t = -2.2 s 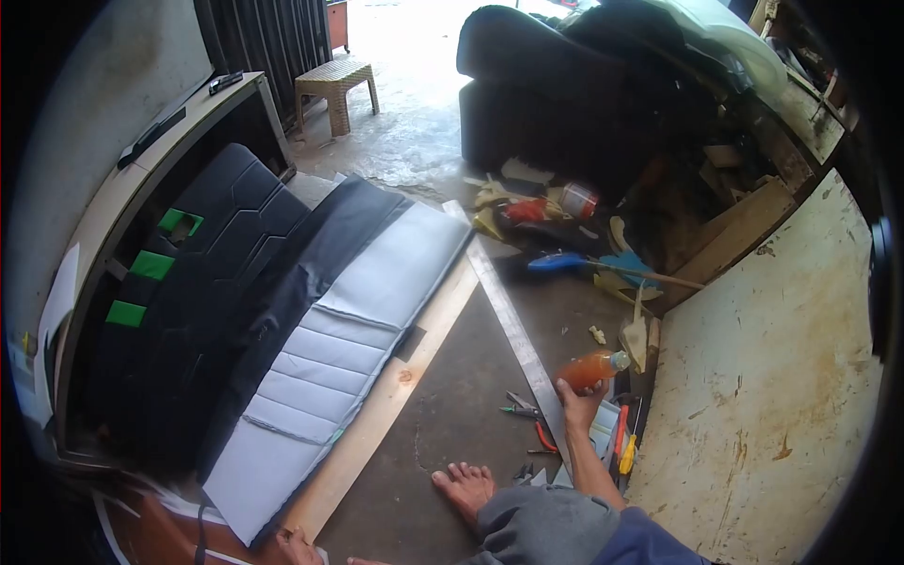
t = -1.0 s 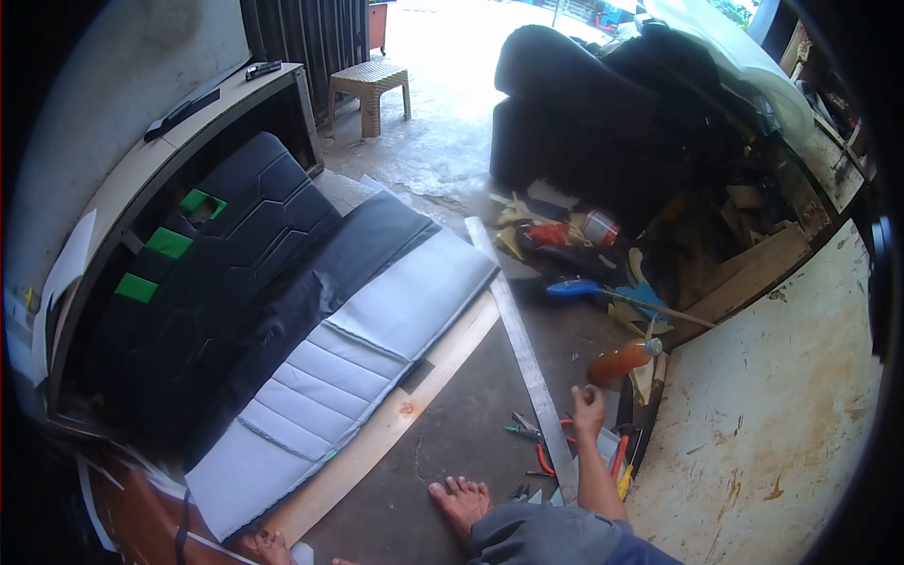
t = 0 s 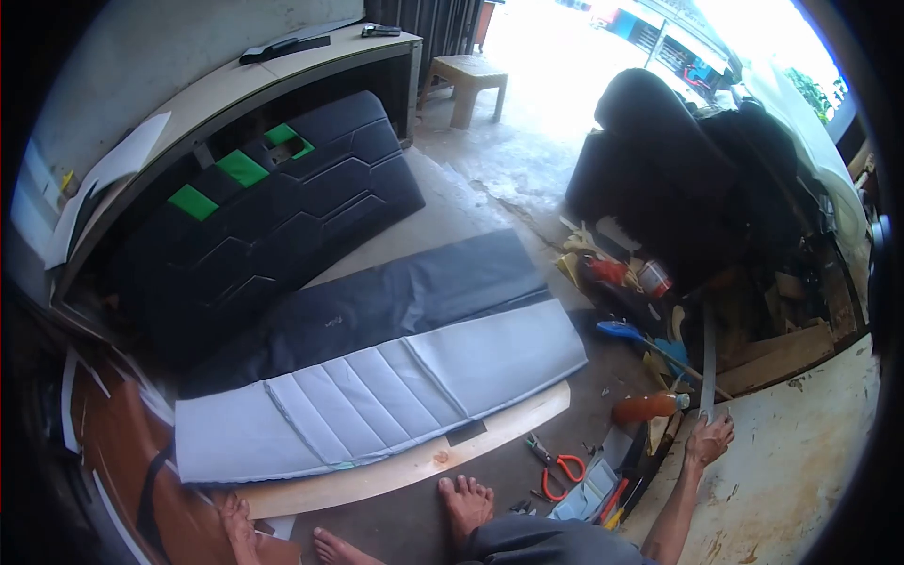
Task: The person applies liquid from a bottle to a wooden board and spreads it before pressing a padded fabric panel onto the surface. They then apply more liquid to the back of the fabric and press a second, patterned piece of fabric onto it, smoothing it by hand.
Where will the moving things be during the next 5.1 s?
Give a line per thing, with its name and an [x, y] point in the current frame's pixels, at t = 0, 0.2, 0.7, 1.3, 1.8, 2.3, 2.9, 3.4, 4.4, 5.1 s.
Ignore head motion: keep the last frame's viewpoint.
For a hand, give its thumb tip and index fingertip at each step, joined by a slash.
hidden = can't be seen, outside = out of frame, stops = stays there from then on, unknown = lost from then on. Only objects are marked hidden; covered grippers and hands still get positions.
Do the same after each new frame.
long metal ruler: [708, 370] [678, 375] stops
black padded cover with green stripes and white backing: [374, 364] [373, 357] [343, 364] [356, 321] [375, 355] [374, 352] [369, 340] [362, 347] [356, 339] [392, 330]
left hand: [247, 499]/[240, 487] [234, 477]/[224, 470] [212, 456]/[216, 453] [159, 435]/[157, 427] [218, 464]/[215, 464] [216, 451]/[214, 445] [225, 451]/[223, 452] [233, 452]/[229, 453] [243, 456]/[229, 459] [241, 454]/[225, 455]
right hand: [667, 430]/[685, 423] [588, 402]/[598, 395] [560, 369]/[567, 369] [604, 298]/[611, 289] [565, 356]/[579, 357] [560, 351]/[581, 344] [556, 348]/[570, 340] [557, 360]/[575, 356] [554, 340]/[567, 338] [559, 337]/[572, 338]

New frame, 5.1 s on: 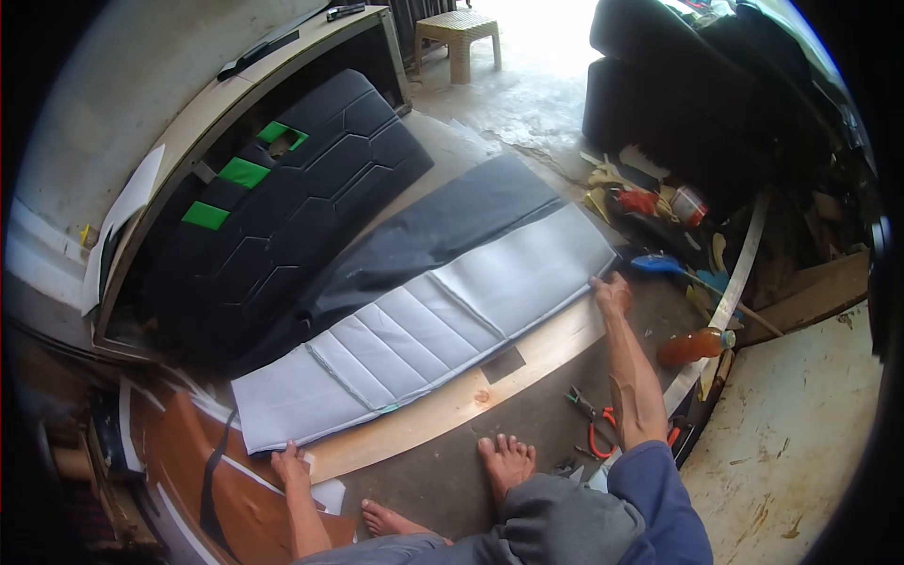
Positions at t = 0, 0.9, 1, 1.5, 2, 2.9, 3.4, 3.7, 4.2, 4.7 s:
left hand: [290, 440]/[277, 444] [294, 438]/[282, 441] [293, 437]/[281, 440] [286, 437]/[278, 440] [286, 438]/[282, 439] [291, 438]/[283, 440] [433, 396]/[428, 375] [468, 372]/[472, 357] [466, 360]/[469, 354] [481, 356]/[483, 347]
right hand: [593, 278]/[608, 277] [598, 276]/[616, 270] [598, 276]/[616, 270] [602, 268]/[616, 268] [601, 266]/[611, 269] [606, 272]/[614, 276] [528, 349]/[519, 331] [509, 356]/[498, 345] [505, 353]/[496, 345] [503, 349]/[496, 343]

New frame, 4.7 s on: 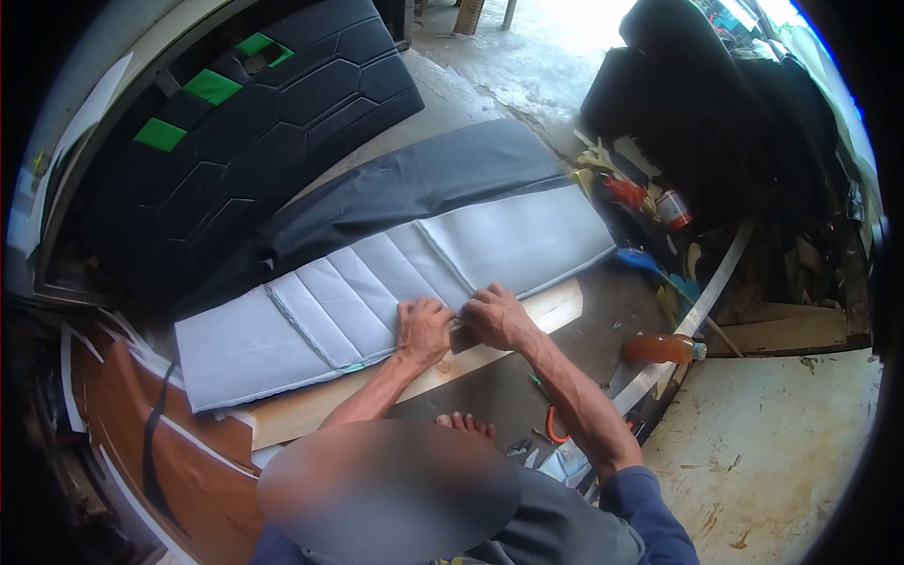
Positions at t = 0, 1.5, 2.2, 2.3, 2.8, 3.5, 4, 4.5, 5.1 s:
black padded cover with green stripes and white backing: [384, 251] [405, 243] [455, 225] [454, 226] [460, 225] [441, 223] [435, 222] [454, 201] [433, 212]
left hand: [451, 325]/[453, 315] [460, 345]/[484, 310] [475, 349]/[495, 306] [476, 349]/[496, 306] [477, 348]/[495, 306] [462, 343]/[473, 316] [464, 344]/[474, 316] [443, 320]/[447, 291] [293, 379]/[295, 384]
right hand: [475, 320]/[468, 313] [574, 255]/[591, 262] [578, 261]/[582, 266] [576, 263]/[578, 270] [570, 267]/[579, 272] [473, 259]/[479, 229] [528, 231]/[540, 207] [548, 202]/[553, 180] [453, 251]/[461, 222]

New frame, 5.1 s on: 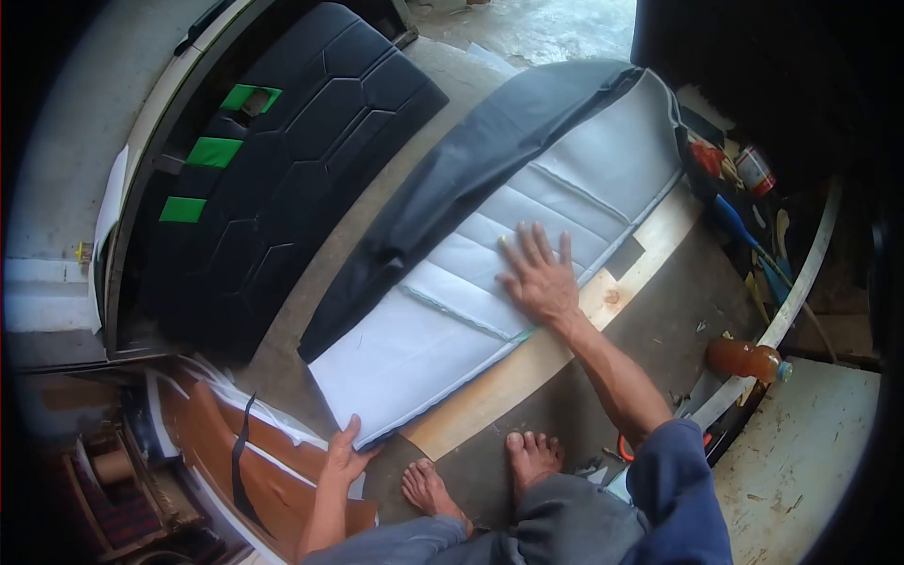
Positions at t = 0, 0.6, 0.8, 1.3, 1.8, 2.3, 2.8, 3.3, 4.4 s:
black padded cover with green stripes and white backing: [476, 226] [469, 239] [457, 245] [461, 242] [467, 233] [472, 224] [489, 205] [487, 197] [451, 227]
left hand: [354, 416]/[362, 413] [374, 424]/[366, 419] [378, 427]/[372, 427] [381, 425]/[368, 429] [381, 426]/[370, 427] [379, 427]/[364, 423] [377, 429]/[364, 423] [376, 434]/[363, 430] [387, 399]/[366, 376]

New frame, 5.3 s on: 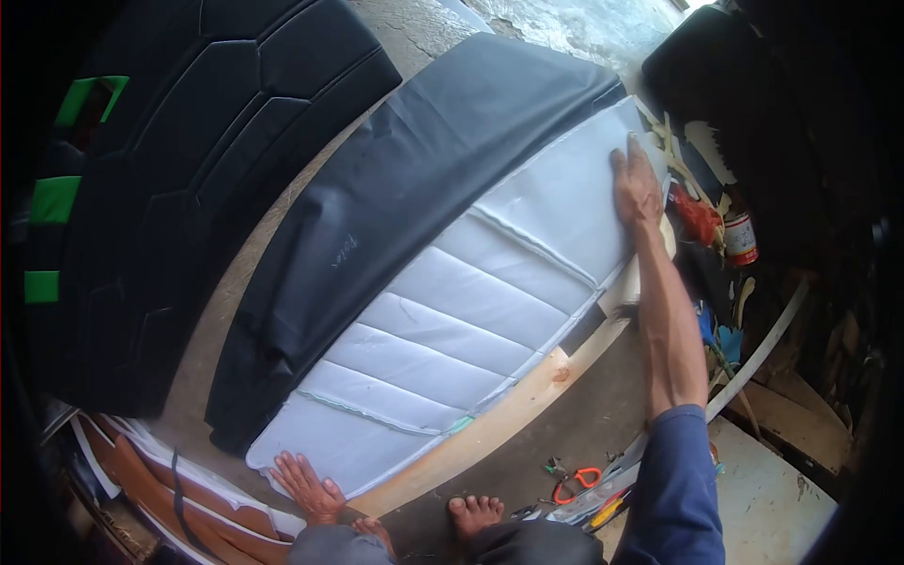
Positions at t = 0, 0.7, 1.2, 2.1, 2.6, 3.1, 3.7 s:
black padded cover with green stripes and white backing: [431, 257] [382, 298] [395, 285] [383, 294] [353, 364] [410, 423] [437, 328]
left hand: [324, 479]/[299, 454] [326, 480]/[300, 456] [324, 481]/[298, 456] [326, 480]/[302, 456] [302, 488]/[272, 467] [356, 540]/[356, 518] [317, 444]/[291, 414]
right hand: [618, 153]/[635, 138] [520, 251]/[555, 213] [419, 320]/[432, 263] [549, 110]/[582, 98] [366, 386]/[363, 347] [526, 517]/[531, 497] [437, 283]/[454, 232]

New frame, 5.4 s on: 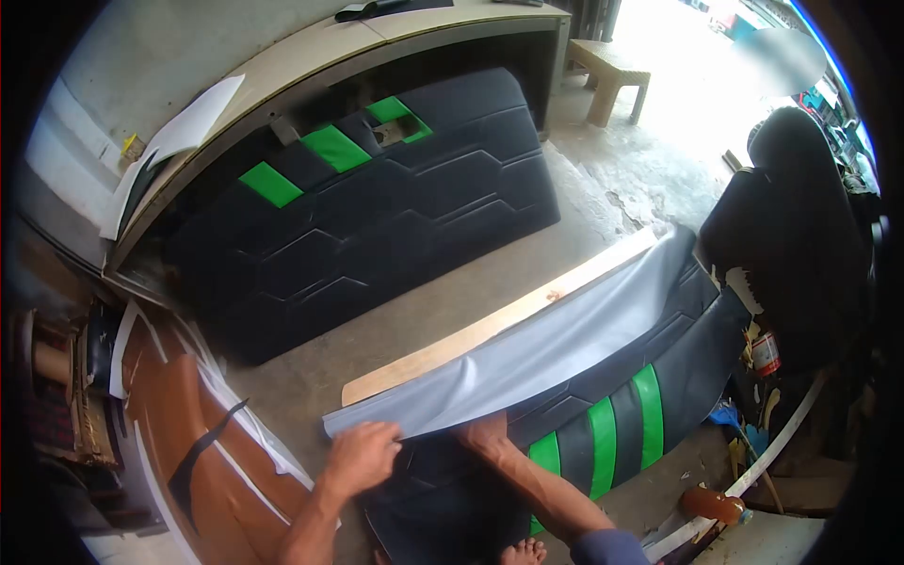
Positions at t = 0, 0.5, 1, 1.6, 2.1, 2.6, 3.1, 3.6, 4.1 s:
black padded cover with green stripes and white backing: [544, 395] [554, 397] [553, 385] [518, 401] [521, 395] [519, 394] [534, 393] [526, 394] [511, 403]
left hand: [404, 458]/[402, 452] [407, 386]/[400, 375] [408, 392]/[394, 391] [332, 348]/[328, 357] [333, 346]/[328, 354] [370, 350]/[361, 339] [448, 384]/[440, 347] [309, 371]/[290, 353] [311, 369]/[291, 349]
right hand: [449, 409]/[457, 381] [558, 391]/[556, 386] [592, 280]/[600, 261] [617, 295]/[625, 293] [626, 266]/[635, 285] [580, 299]/[584, 285] [559, 330]/[571, 304] [629, 280]/[646, 269] [663, 328]/[684, 321]

